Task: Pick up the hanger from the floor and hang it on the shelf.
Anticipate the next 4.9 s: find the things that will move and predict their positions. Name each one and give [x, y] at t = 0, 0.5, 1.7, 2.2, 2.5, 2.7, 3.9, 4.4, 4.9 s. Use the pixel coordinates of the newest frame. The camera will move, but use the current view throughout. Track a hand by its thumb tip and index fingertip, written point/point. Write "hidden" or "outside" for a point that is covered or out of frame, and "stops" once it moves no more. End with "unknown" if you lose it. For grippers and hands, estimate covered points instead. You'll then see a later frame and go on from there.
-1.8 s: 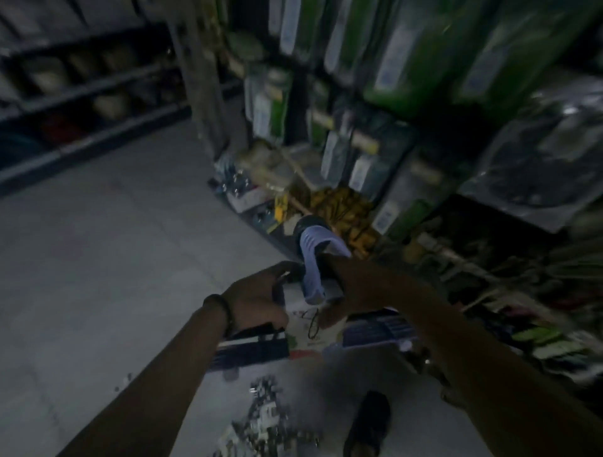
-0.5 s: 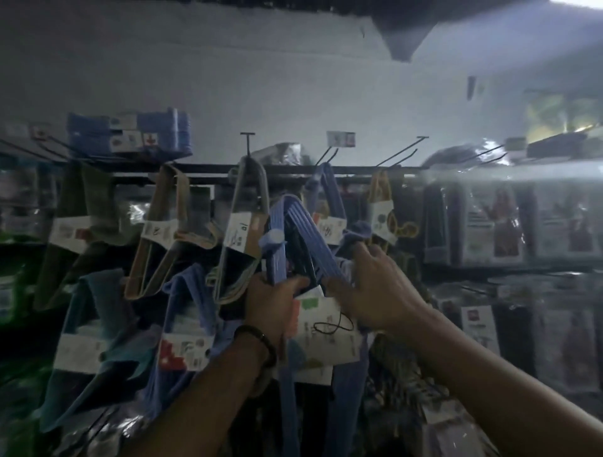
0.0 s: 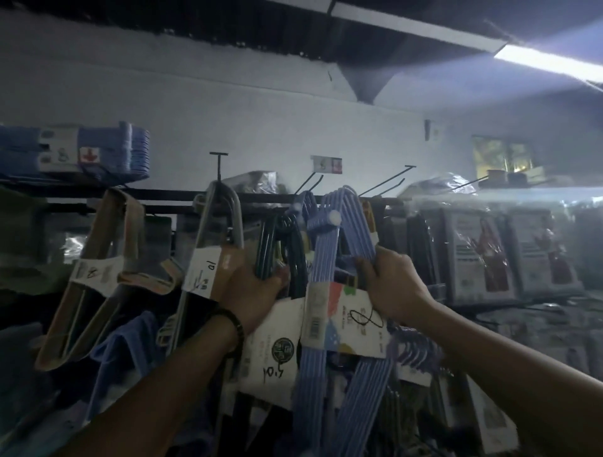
blue hanger bundle with colorful label: [345, 322] [352, 283] [320, 267] [325, 256] [325, 256] [325, 256] [325, 256] [325, 256] hidden
dark green hanger bundle with white label: [271, 351] [269, 295] [285, 304] [364, 285] [398, 266] [411, 246] [381, 258] [399, 267] hidden
left hand: [293, 261]/[290, 271] [294, 233]/[295, 244] [303, 238]/[299, 252] [346, 224]/[342, 236] [396, 200]/[382, 211] [408, 211]/[402, 182] [379, 255]/[376, 223] [366, 254]/[352, 253] outside
right hand: [359, 254]/[366, 272] [346, 237]/[351, 242] [327, 239]/[331, 233] [372, 237]/[371, 239] [401, 211]/[408, 220] [421, 208]/[423, 209] [384, 230]/[384, 222] [382, 233]/[380, 231] outside

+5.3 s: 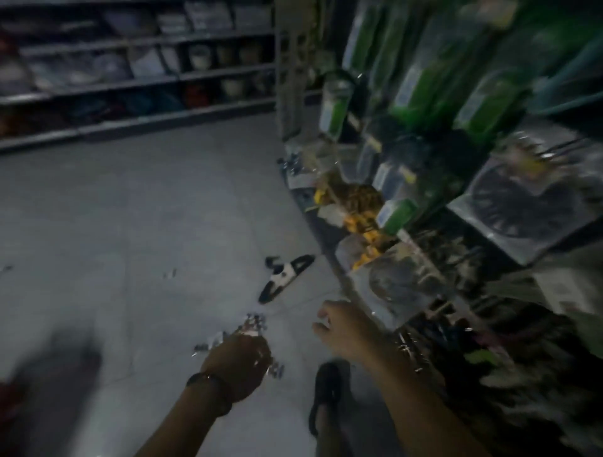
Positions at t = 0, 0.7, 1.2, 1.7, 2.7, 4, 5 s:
dark green hanger bundle with white label: [285, 275] [285, 275] [283, 277] [282, 258] [380, 224] hidden hidden
left hand: [269, 350]/[265, 356] [271, 302]/[266, 293] [275, 302]/[266, 293] [264, 285]/[259, 274] [370, 184]/[364, 167] unknown
right hand: [312, 324]/[321, 318] [288, 292]/[289, 287] [290, 295]/[291, 289] [287, 258]/[288, 245] [392, 204]/[402, 248] unknown

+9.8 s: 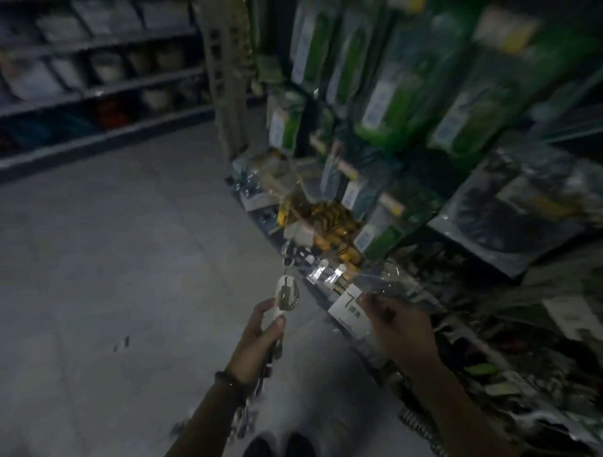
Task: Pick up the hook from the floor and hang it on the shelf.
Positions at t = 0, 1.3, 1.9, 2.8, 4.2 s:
metal clip hook pack with white card: [352, 309] [502, 243] [575, 204] outside hidden
metal clip hook pack with white card: [282, 306] [492, 183] [511, 165] [510, 170] [562, 199]
left hand: [286, 327]/[282, 306] [536, 182]/[546, 196] [580, 152]/[561, 178] [566, 173]/[542, 183] [547, 200]/[549, 203]
right hand: [364, 299]/[368, 307] [503, 264]/[503, 252] [556, 213]/[560, 210] outside/[583, 206] outside

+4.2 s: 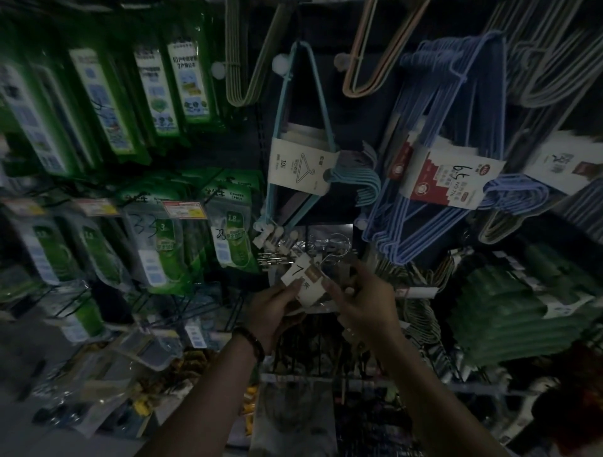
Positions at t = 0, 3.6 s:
left hand: [300, 284]/[304, 283] outside
right hand: [328, 279]/[343, 257] outside

